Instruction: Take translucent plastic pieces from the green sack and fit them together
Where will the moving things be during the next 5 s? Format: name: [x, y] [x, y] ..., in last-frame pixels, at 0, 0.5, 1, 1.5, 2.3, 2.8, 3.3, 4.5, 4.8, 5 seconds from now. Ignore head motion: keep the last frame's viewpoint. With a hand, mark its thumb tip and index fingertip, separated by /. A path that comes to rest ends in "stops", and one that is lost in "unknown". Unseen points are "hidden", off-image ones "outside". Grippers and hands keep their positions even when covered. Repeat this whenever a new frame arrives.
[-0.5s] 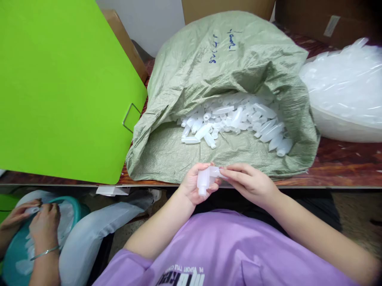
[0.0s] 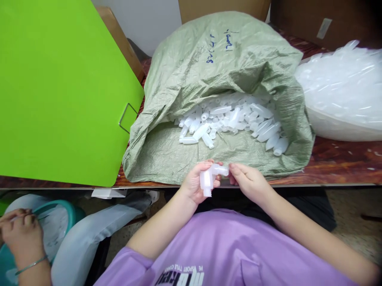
bunch of translucent plastic tubes: [209, 176] [205, 176] [204, 180] [201, 181] [183, 161] [185, 158] [198, 160] [205, 164] stops
left hand: [211, 166]/[212, 163] [209, 168]/[208, 163] [208, 172]/[209, 167] [207, 173]/[207, 167] [182, 151]/[177, 153] [183, 150]/[175, 151] [200, 157]/[193, 153] [207, 164]/[203, 156] [204, 162]/[199, 155] [204, 162]/[199, 155]
right hand: [228, 171]/[224, 175] [218, 176]/[215, 169] [219, 179]/[225, 180] [211, 170]/[214, 183] [211, 141]/[215, 135] [198, 170]/[203, 165] [220, 161]/[216, 158] [217, 173]/[219, 168] [217, 171]/[218, 158] [221, 167]/[219, 164]

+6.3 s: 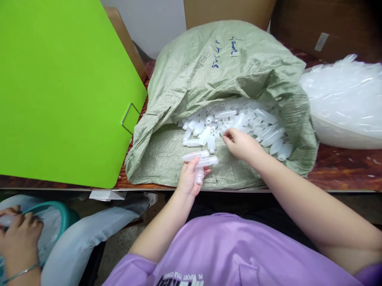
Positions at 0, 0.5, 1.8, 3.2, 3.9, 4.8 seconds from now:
bunch of translucent plastic tubes: [200, 163] [197, 164] [201, 155] [282, 214] hidden hidden
translucent plastic tube: hidden hidden hidden [376, 184] [317, 188] [274, 195]
left hand: [200, 158]/[197, 155] [196, 158]/[196, 156] [198, 154]/[193, 151] [281, 219]/[285, 213] [235, 209]/[240, 203] [267, 204]/[266, 185]
right hand: [222, 139]/[223, 141] [221, 140]/[219, 134] [203, 174]/[208, 179] outside/[374, 205] [333, 204]/[323, 204] [271, 198]/[267, 197]

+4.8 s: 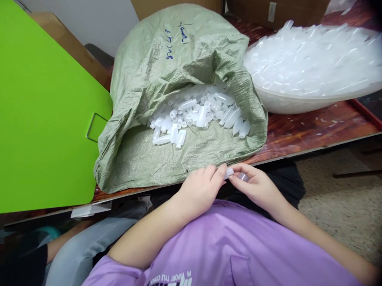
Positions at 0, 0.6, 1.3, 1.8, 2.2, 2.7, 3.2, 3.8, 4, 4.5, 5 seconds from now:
translucent plastic tube: [231, 173] [209, 165] [204, 186] [195, 190] [194, 187] [195, 181] [190, 184] [189, 197] [185, 197] [190, 193] hidden
left hand: [224, 183]/[225, 166] [213, 171]/[211, 158] [206, 172]/[202, 197] [205, 175]/[197, 189] [200, 171]/[195, 189] [191, 165]/[189, 182] [188, 168]/[186, 184] [190, 180]/[186, 195] [187, 180]/[184, 191] [189, 190]/[191, 198] [173, 155]/[171, 154]
right hand: [228, 177]/[227, 177] [318, 136]/[285, 143] [222, 194]/[210, 184] [217, 198]/[203, 195] [212, 194]/[204, 197] [204, 187]/[203, 177] [199, 189]/[196, 181] [193, 209]/[203, 196] [186, 203]/[199, 200] [202, 132]/[207, 130] [196, 131]/[204, 123]

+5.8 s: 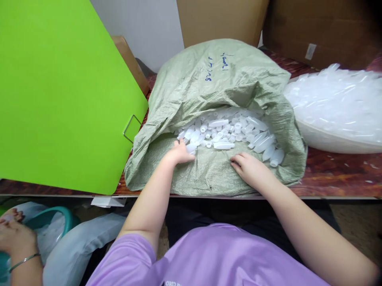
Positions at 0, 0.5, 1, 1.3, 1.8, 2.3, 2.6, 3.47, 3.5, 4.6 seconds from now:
bunch of translucent plastic tubes: [189, 147] [186, 148] [180, 162] [183, 163] [182, 165] [181, 160] [195, 167] [213, 176] [213, 177] [202, 187]
left hand: [194, 158]/[182, 139] [191, 155]/[188, 142] [186, 170]/[179, 151] [185, 168]/[183, 151] [184, 168]/[182, 156] [186, 165]/[184, 149] [195, 157]/[194, 155] [220, 177]/[218, 173] [220, 176]/[218, 172] [203, 183]/[206, 181]
right hand: [232, 163]/[230, 162] [239, 170]/[231, 165] [241, 169]/[235, 165] [251, 182]/[234, 170] [243, 179]/[240, 170] [236, 178]/[231, 172] [214, 184]/[212, 175] [232, 173]/[229, 187] [234, 170]/[228, 186] [212, 198]/[221, 206]

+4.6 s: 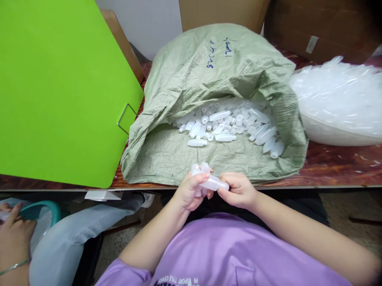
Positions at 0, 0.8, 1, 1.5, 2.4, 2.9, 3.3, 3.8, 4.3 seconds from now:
bunch of translucent plastic tubes: [206, 178] [197, 175] [189, 168] [202, 171] [203, 173] [198, 173] [224, 204] [203, 183] hidden
left hand: [207, 174]/[209, 172] [211, 182]/[203, 171] [198, 162]/[195, 160] [208, 162]/[205, 165] [208, 166]/[203, 167] [204, 169]/[196, 168] [227, 207]/[237, 197] [210, 179]/[209, 187] [210, 164]/[210, 168]
right hand: [217, 189]/[225, 196] [218, 133]/[220, 126] [216, 147]/[209, 143] [226, 187]/[213, 186] [222, 178]/[220, 179] [217, 178]/[216, 181] [245, 138]/[245, 133] [229, 133]/[230, 126] [226, 143]/[223, 132]

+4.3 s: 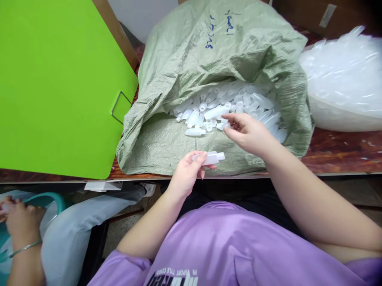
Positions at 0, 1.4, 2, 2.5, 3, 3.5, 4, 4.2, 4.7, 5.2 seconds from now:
translucent plastic tube: [211, 158] [213, 178] [211, 191] [218, 177] [217, 179] [208, 195] hidden hidden hidden hidden
translucent plastic tube: [195, 132] [195, 132] [195, 132] [195, 132] [195, 132] [195, 132] [195, 132] [199, 131] [223, 160] [225, 193]
left hand: [207, 153]/[206, 157] [210, 169]/[207, 182] [213, 180]/[206, 191] [215, 168]/[211, 175] [211, 168]/[209, 179] [212, 192]/[209, 194] [205, 157]/[207, 157] [194, 135]/[196, 130] [222, 169]/[226, 162] [226, 194]/[231, 196]
right hand: [224, 131]/[221, 119] [225, 186]/[222, 178] [235, 212]/[226, 211] [230, 182]/[224, 174] [226, 183]/[224, 181] [236, 145]/[235, 147] [248, 117]/[253, 111] [242, 128]/[242, 119] [232, 166]/[228, 155] [245, 191]/[235, 184]

